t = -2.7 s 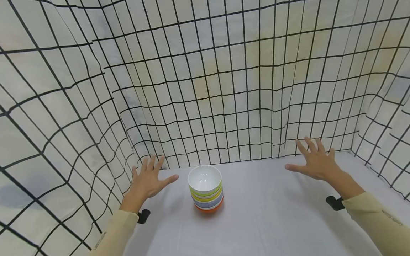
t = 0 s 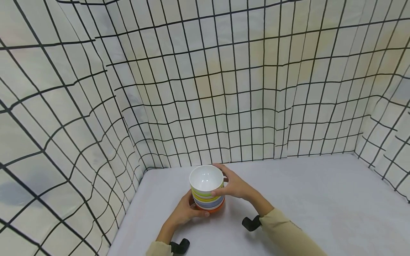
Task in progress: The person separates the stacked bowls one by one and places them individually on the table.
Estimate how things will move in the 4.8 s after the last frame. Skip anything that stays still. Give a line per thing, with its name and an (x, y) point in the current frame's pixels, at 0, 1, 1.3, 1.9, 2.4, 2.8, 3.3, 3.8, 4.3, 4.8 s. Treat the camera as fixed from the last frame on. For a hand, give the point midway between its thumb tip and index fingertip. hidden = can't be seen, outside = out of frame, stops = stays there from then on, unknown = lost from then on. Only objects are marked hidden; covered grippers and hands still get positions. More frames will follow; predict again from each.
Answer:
white bowl: (206, 179) (207, 176) (211, 171) (233, 164) (252, 162) (264, 162) (272, 162) (282, 165) (293, 167) (298, 168)
right hand: (202, 177) (202, 174) (207, 168) (227, 164) (247, 163) (258, 162) (266, 162) (275, 165) (285, 166) (290, 169)

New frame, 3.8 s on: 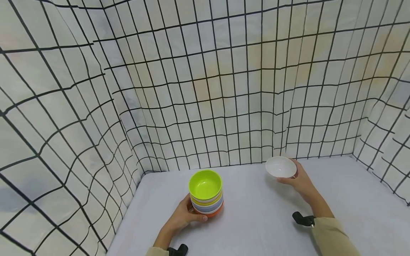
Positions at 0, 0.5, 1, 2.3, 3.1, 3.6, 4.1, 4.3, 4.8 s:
white bowl: (281, 168) (291, 169) (296, 171) stops
right hand: (274, 168) (284, 169) (289, 171) (291, 167) (293, 167) (295, 167) (299, 165) (301, 161) (276, 150)

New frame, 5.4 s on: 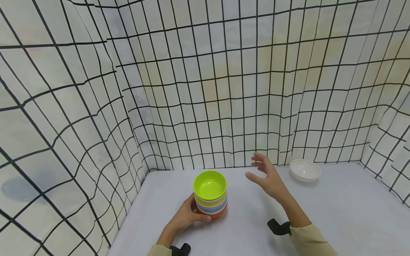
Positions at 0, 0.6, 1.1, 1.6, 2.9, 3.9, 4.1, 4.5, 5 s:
lime green bowl: (210, 185) (210, 185) (210, 185) (210, 185) (210, 185) (212, 182) (213, 180) (221, 173) (236, 166)
right hand: (241, 164) (218, 181) (211, 185) (207, 184) (204, 184) (206, 181) (208, 178) (215, 172) (229, 166)

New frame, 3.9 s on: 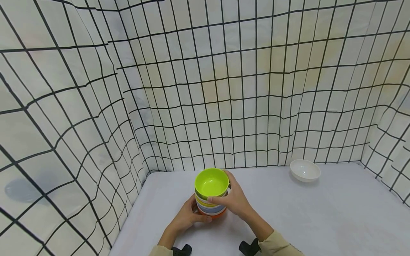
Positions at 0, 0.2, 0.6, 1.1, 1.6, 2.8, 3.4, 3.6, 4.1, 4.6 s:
lime green bowl: (212, 183) (213, 181) (221, 174) (236, 167) (249, 164) (266, 170) (271, 173) stops
right hand: (206, 182) (208, 179) (215, 173) (229, 167) (242, 163) (260, 169) (264, 173) stops

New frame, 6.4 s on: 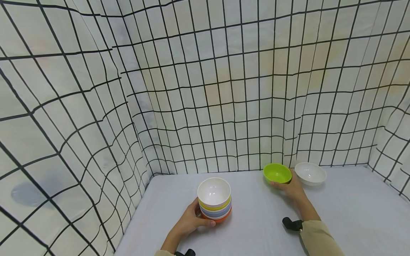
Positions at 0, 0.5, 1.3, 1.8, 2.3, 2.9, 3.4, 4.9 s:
right hand: (269, 175) (269, 176) (271, 165) (251, 162) (228, 174) (216, 187) (212, 191) (208, 190)

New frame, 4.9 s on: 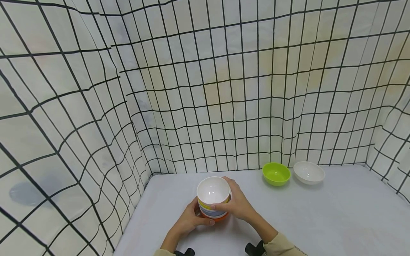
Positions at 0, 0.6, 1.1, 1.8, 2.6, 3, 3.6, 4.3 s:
white bowl: (213, 191) (216, 186) (221, 181) (229, 175) (236, 170) (239, 170) (243, 174) (246, 182)
right hand: (207, 190) (210, 185) (215, 180) (222, 174) (229, 170) (232, 169) (235, 174) (237, 181)

